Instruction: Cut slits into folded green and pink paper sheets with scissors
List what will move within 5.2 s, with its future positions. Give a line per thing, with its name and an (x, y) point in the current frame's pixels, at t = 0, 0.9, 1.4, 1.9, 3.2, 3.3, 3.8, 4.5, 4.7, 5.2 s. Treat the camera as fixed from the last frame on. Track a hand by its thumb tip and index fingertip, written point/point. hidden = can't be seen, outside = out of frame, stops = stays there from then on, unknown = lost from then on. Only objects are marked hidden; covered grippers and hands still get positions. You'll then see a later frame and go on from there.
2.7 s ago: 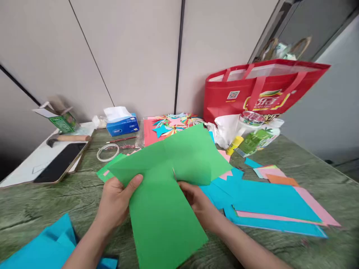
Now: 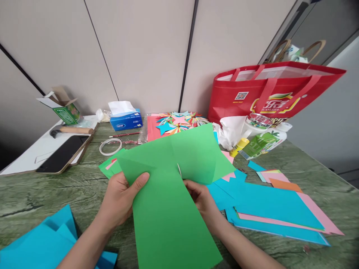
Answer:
black-handled scissors: (180, 172) (182, 174) (181, 172) (182, 173) (183, 171) (183, 171) (189, 177) (198, 186) (203, 177) (214, 173)
creased green paper sheet: (165, 192) (166, 195) (165, 195) (163, 198) (163, 199) (164, 199) (162, 200) (131, 163) (151, 178) (153, 182)
left hand: (151, 175)/(151, 171) (154, 178)/(154, 174) (154, 178)/(153, 175) (152, 181)/(152, 178) (153, 185)/(156, 185) (153, 185)/(155, 186) (156, 187)/(157, 188) (116, 170)/(114, 163) (154, 202)/(150, 178) (116, 161)/(134, 161)
right hand: (173, 211)/(172, 194) (174, 206)/(173, 189) (172, 208)/(174, 195) (172, 211)/(175, 197) (174, 205)/(176, 198) (174, 205)/(176, 198) (171, 213)/(173, 193) (192, 195)/(179, 169) (189, 179)/(185, 164) (201, 179)/(195, 166)

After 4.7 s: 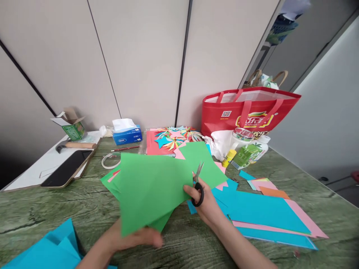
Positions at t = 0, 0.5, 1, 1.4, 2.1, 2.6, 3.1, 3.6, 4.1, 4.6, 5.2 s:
black-handled scissors: (197, 185) (207, 181) (200, 183) (196, 183) (207, 175) (215, 173) (191, 188) (180, 205) stops
creased green paper sheet: (153, 187) (155, 190) (156, 170) (149, 166) (162, 162) (158, 159) (161, 162) (133, 143) (138, 146) (143, 148) (142, 146)
left hand: (155, 206)/(151, 187) (124, 171)/(138, 172) (138, 173)/(135, 162) (145, 181)/(139, 165) (153, 183)/(155, 174) (153, 181)/(153, 171) (154, 182)/(156, 177) (142, 176)/(137, 160) (150, 185)/(152, 175) (150, 186)/(152, 177) (150, 186)/(154, 183)
right hand: (185, 187)/(182, 174) (196, 187)/(191, 176) (193, 177)/(183, 173) (185, 185)/(187, 174) (195, 177)/(200, 167) (202, 173)/(210, 164) (180, 189)/(182, 178) (172, 219)/(171, 208) (172, 218)/(171, 204) stops

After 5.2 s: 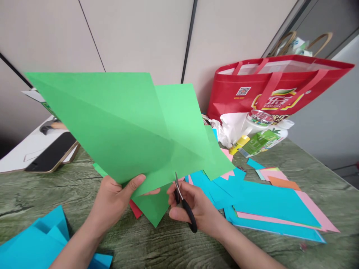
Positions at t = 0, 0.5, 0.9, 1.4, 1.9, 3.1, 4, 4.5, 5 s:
creased green paper sheet: (134, 129) (138, 134) (139, 135) (140, 136) (141, 140) (134, 143) (140, 149) (144, 152) (146, 154)
left hand: (144, 178)/(150, 173) (143, 178)/(147, 166) (144, 177)/(147, 165) (143, 178)/(147, 172) (147, 182)/(152, 171) (145, 182)/(150, 176) unknown
right hand: (168, 215)/(169, 197) (168, 214)/(171, 199) (169, 213)/(173, 202) (167, 214)/(174, 205) (169, 214)/(174, 202) (169, 210)/(174, 203) (174, 205)/(173, 199) (175, 205)/(175, 201) (177, 205)/(173, 197)

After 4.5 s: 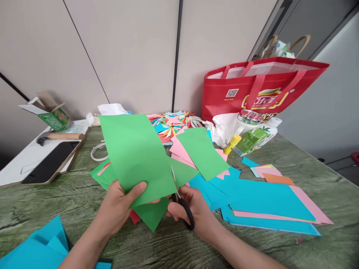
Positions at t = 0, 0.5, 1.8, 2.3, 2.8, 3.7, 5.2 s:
black-handled scissors: (178, 197) (180, 197) (180, 196) (180, 196) (182, 193) (182, 199) (217, 158)
creased green paper sheet: (138, 158) (141, 159) (144, 163) (146, 166) (136, 159) (148, 169) (184, 143)
green paper offcut: hidden hidden hidden hidden (182, 159) (182, 159) (165, 142)
green paper sheet with diagonal creases: (152, 214) (152, 214) (152, 214) (152, 214) (152, 214) (152, 214) (135, 183)
left hand: (149, 185)/(151, 177) (152, 186)/(154, 176) (152, 185)/(153, 175) (149, 184)/(153, 172) (142, 180)/(145, 172) (152, 188)/(155, 183) (156, 221)/(168, 186)
right hand: (169, 208)/(170, 204) (170, 207)/(168, 200) (168, 205)/(170, 206) (166, 204)/(170, 205) (171, 201)/(173, 191) (171, 211)/(172, 202) (208, 157)/(213, 151)

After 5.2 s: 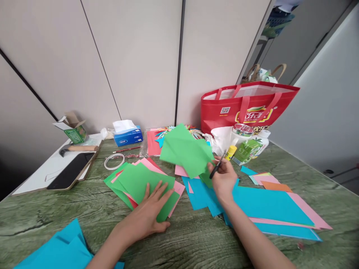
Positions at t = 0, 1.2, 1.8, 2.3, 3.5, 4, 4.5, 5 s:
black-handled scissors: (217, 166) (193, 180) (186, 192) (203, 175) (211, 169) (213, 167) (210, 169) (180, 201)
creased green paper sheet: (188, 151) (210, 161) stops
green paper offcut: (171, 152) (181, 157) (181, 157) hidden hidden hidden hidden hidden
green paper sheet with diagonal creases: (147, 187) (164, 169) (162, 187) (163, 170) (171, 185) (174, 166) (167, 159) (149, 139)
left hand: (165, 223)/(175, 190) (165, 207)/(185, 195) (166, 193)/(167, 179) (151, 178)/(150, 170) (149, 177)/(152, 178) (155, 187)/(159, 182) (152, 180)/(152, 176) (148, 173)/(148, 174)
right hand: (209, 165)/(214, 159) (181, 185)/(182, 175) (176, 203)/(174, 191) (191, 176)/(194, 172) (197, 171)/(204, 169) (202, 166)/(206, 163) (199, 168)/(201, 164) (173, 217)/(169, 202)

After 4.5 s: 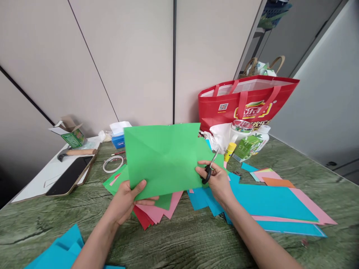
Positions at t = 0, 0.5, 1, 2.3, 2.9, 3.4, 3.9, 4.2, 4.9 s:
black-handled scissors: (209, 168) (179, 203) (181, 204) (181, 203) (181, 203) (181, 202) stops
green paper sheet with diagonal creases: (164, 160) (143, 141) (155, 150) (155, 148) (156, 149) (155, 148) (155, 149) (155, 150) (161, 153)
left hand: (150, 183)/(151, 178) (145, 176)/(145, 177) (154, 183)/(157, 191) (153, 184)/(155, 197) (152, 185)/(156, 200) (153, 185)/(157, 201) (153, 185)/(157, 201) (153, 184)/(157, 202) (156, 188)/(160, 207)
right hand: (197, 168)/(200, 163) (171, 220)/(168, 204) (174, 220)/(169, 203) (170, 218)/(169, 206) (171, 217)/(170, 202) (171, 214)/(173, 206) (172, 213)/(175, 209) (171, 210)/(176, 209) (172, 212)/(173, 204)

